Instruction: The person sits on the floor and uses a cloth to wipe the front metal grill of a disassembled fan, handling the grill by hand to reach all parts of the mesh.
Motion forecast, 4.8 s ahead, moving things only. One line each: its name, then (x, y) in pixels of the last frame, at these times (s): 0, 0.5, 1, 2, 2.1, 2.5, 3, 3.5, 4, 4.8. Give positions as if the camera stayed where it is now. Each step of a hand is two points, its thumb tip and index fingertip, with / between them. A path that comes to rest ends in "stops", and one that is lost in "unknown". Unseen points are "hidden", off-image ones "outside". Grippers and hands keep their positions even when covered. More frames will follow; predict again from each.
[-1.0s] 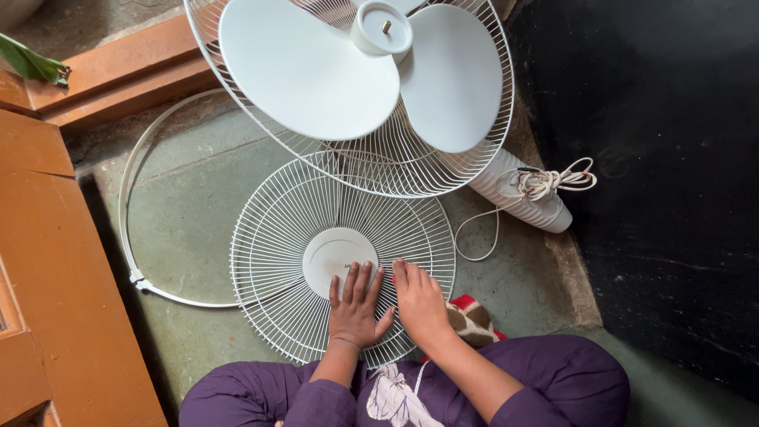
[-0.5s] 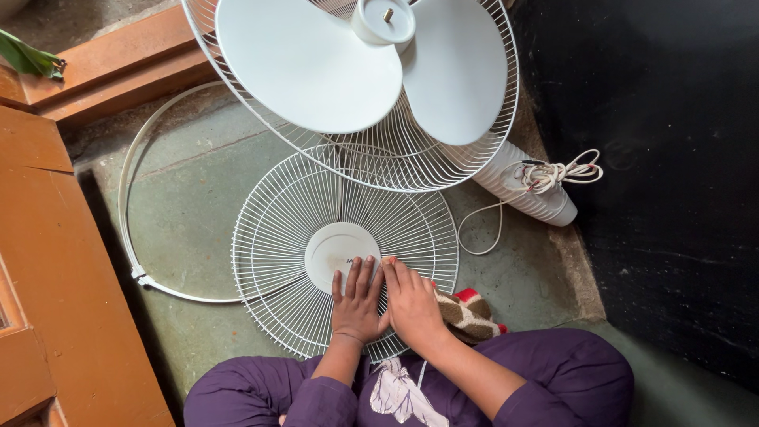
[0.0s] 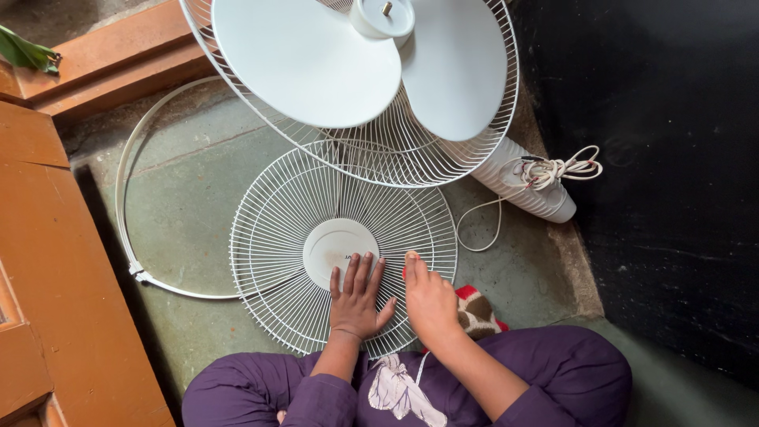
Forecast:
right hand: (414, 285)/(413, 250) (437, 284)/(438, 250) (447, 277)/(458, 251) (462, 259)/(458, 247) (459, 261)/(457, 247) (439, 266)/(441, 248) (430, 269)/(430, 250) (420, 271)/(421, 251) (405, 273)/(404, 252) (390, 282)/(386, 253)

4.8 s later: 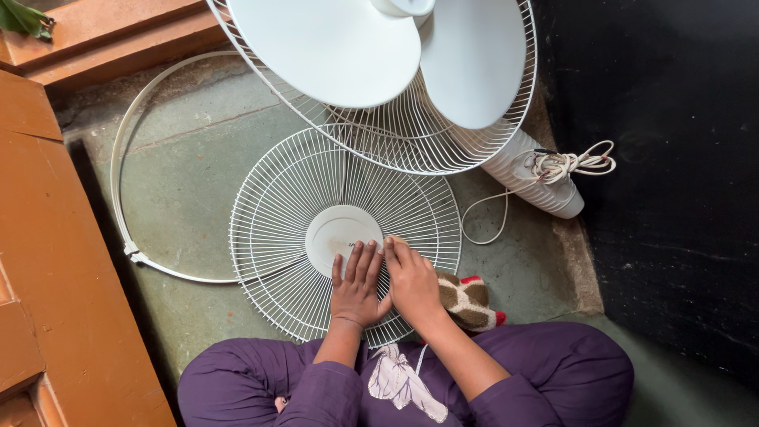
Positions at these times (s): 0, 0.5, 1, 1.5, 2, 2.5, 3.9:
red, brown and cream patterned cloth: (460, 299) (464, 299) (474, 298) (479, 297) (484, 302) (485, 301) (455, 300)
right hand: (392, 267)/(389, 238) (403, 266)/(401, 234) (424, 261)/(427, 231) (427, 252)/(436, 228) (439, 255)/(447, 229) (446, 252)/(455, 229) (463, 232)/(460, 222)

